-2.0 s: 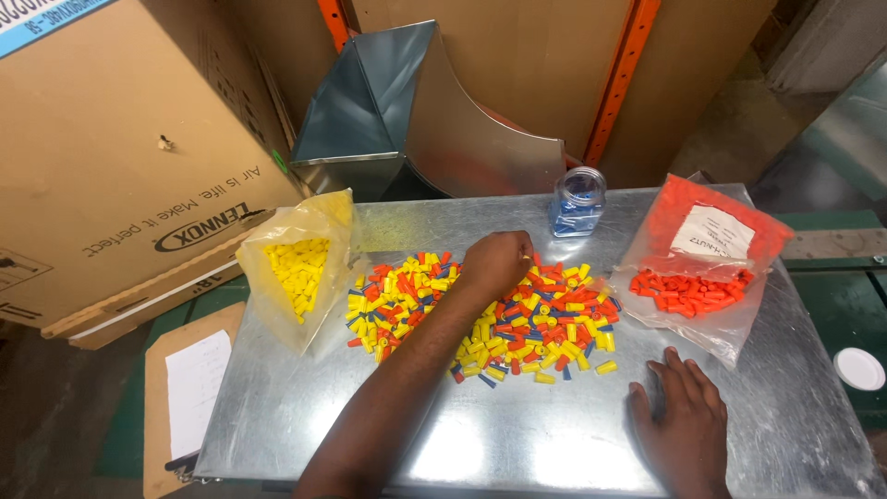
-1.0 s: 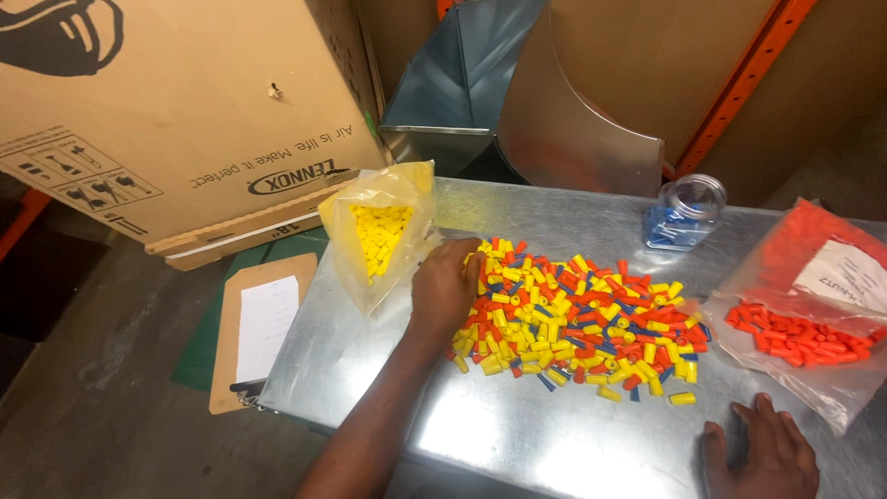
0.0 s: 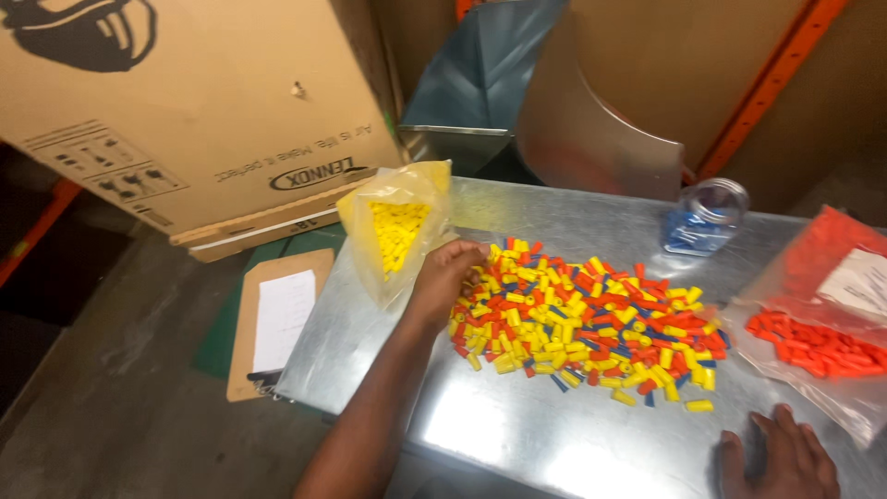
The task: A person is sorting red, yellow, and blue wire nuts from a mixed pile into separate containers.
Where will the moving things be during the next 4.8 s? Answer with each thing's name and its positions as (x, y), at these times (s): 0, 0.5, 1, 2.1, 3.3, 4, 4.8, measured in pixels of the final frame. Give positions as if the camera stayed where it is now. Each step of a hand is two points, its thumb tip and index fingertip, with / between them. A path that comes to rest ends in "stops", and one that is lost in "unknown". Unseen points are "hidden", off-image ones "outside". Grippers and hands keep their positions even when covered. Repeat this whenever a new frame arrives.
red wire nut: hidden hidden (475, 245) (539, 225) hidden (734, 301) hidden
left hand: (480, 242)/(485, 253) (445, 233)/(442, 221) (475, 252)/(474, 226) (541, 230)/(534, 218) (647, 250)/(653, 248) (733, 293)/(729, 293) (744, 295)/(754, 296)

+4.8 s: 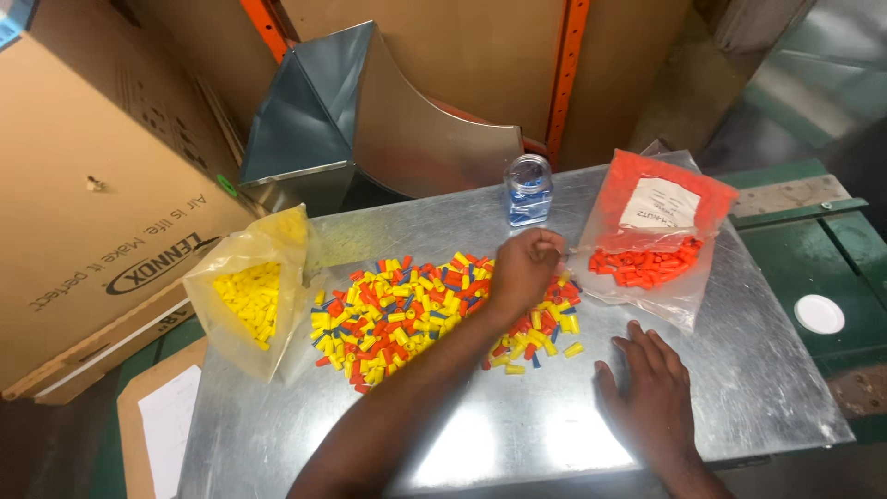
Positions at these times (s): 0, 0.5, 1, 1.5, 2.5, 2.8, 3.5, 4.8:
yellow wire nut: hidden (540, 257) (518, 239) (283, 305) hidden hidden hidden hidden
red wire nut: hidden hidden hidden (469, 256) (504, 238) (515, 232) hidden hidden
yellow wire nut: hidden hidden hidden hidden hidden hidden (538, 256) (419, 296)
left hand: (558, 248)/(566, 246) (529, 262)/(532, 249) (512, 230)/(519, 227) (292, 303)/(288, 290) (500, 254)/(506, 244) (521, 242)/(522, 237) (610, 272)/(605, 260) (412, 287)/(413, 289)

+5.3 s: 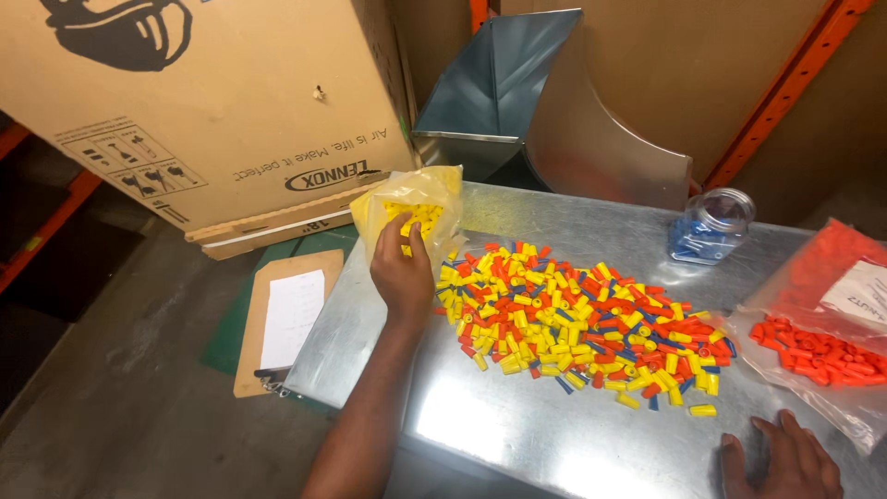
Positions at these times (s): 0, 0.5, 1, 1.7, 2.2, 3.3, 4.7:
red wire nut: hidden hidden (499, 249) (750, 372) hidden hidden hidden
left hand: (420, 230)/(408, 216) (503, 244)/(510, 229) (497, 250)/(497, 239) (746, 376)/(741, 374) (784, 351)/(788, 347) (619, 266)/(618, 263) (524, 248)/(533, 227)
right hand: (729, 439)/(760, 420) (735, 445)/(765, 426) (738, 448)/(764, 427) (742, 454)/(765, 432) (741, 453)/(762, 430) (741, 452)/(761, 432) (732, 445)/(761, 426)

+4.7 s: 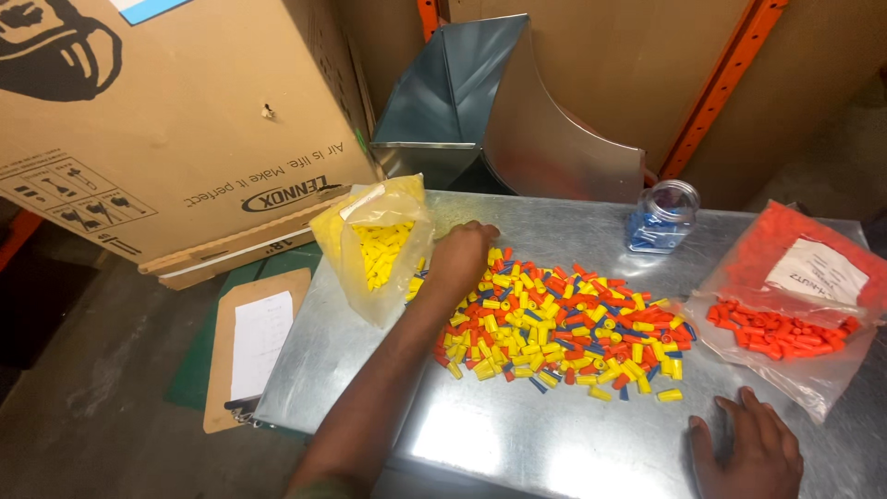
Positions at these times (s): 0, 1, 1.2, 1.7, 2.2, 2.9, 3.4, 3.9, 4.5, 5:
red wire nut: hidden hidden (532, 240) (572, 257) stops
left hand: (489, 249)/(495, 227) (494, 259)/(504, 249) (502, 256)/(505, 246) (459, 271)/(466, 275) (361, 257)/(350, 242) (430, 276)/(426, 255) (444, 266)/(431, 241) (414, 276)/(404, 275) (432, 253)/(431, 239) (450, 252)/(449, 240)

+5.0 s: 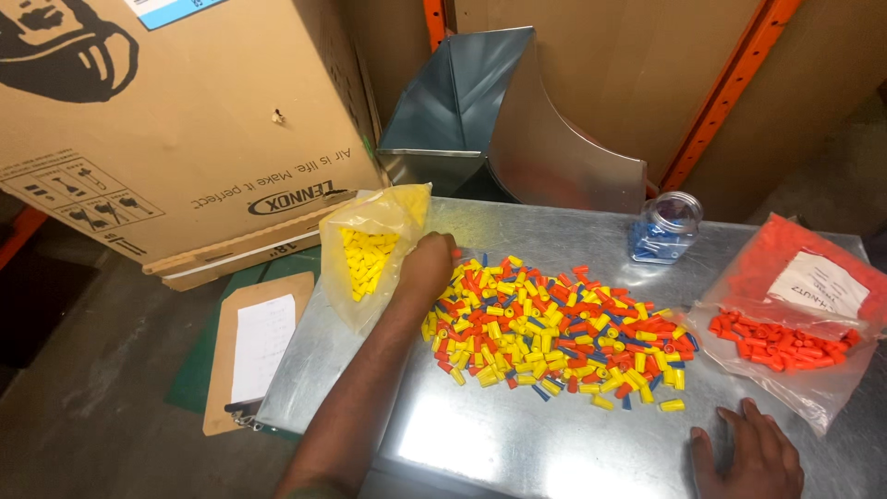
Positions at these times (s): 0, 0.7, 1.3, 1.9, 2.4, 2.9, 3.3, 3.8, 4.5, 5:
red wire nut: (456, 254) (737, 383) hidden hidden hidden hidden hidden hidden hidden hidden
red wire nut: (581, 270) (581, 270) (581, 270) (653, 318) (719, 362) (771, 365) hidden hidden hidden hidden
left hand: (457, 260)/(455, 249) (737, 379)/(730, 381) (659, 290)/(665, 297) (602, 271)/(594, 259) (716, 343)/(716, 349) (762, 352)/(770, 346) (640, 284)/(636, 284) (634, 298)/(636, 285) (809, 359)/(796, 356) (669, 291)/(678, 290)

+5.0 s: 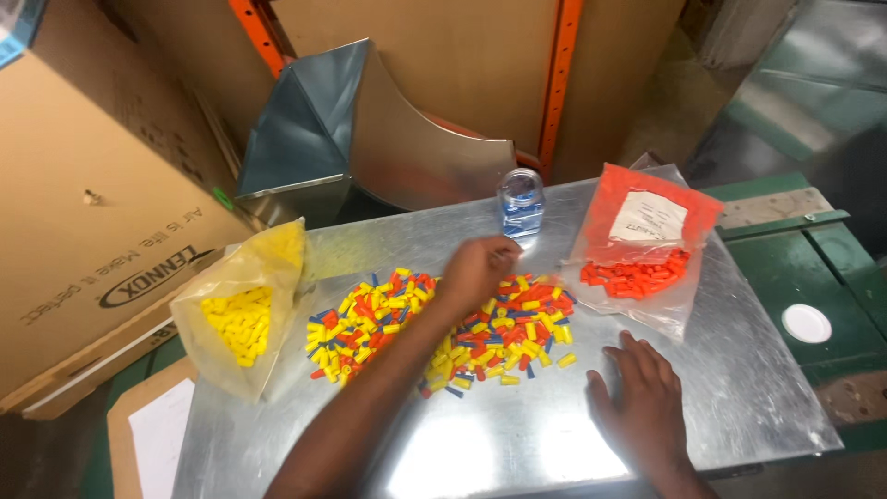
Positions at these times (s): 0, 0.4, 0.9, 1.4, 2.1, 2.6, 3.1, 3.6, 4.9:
red wire nut: hidden (464, 267) (488, 248) hidden hidden hidden hidden hidden hidden
yellow wire nut: hidden hidden hidden hidden hidden hidden (462, 257) (462, 257) (335, 355)
left hand: (522, 260)/(530, 256) (459, 273)/(471, 267) (483, 254)/(492, 251) (610, 275)/(603, 265) (478, 269)/(492, 262) (480, 265)/(480, 265) (588, 294)/(585, 293) (620, 281)/(620, 282) (341, 355)/(342, 352)

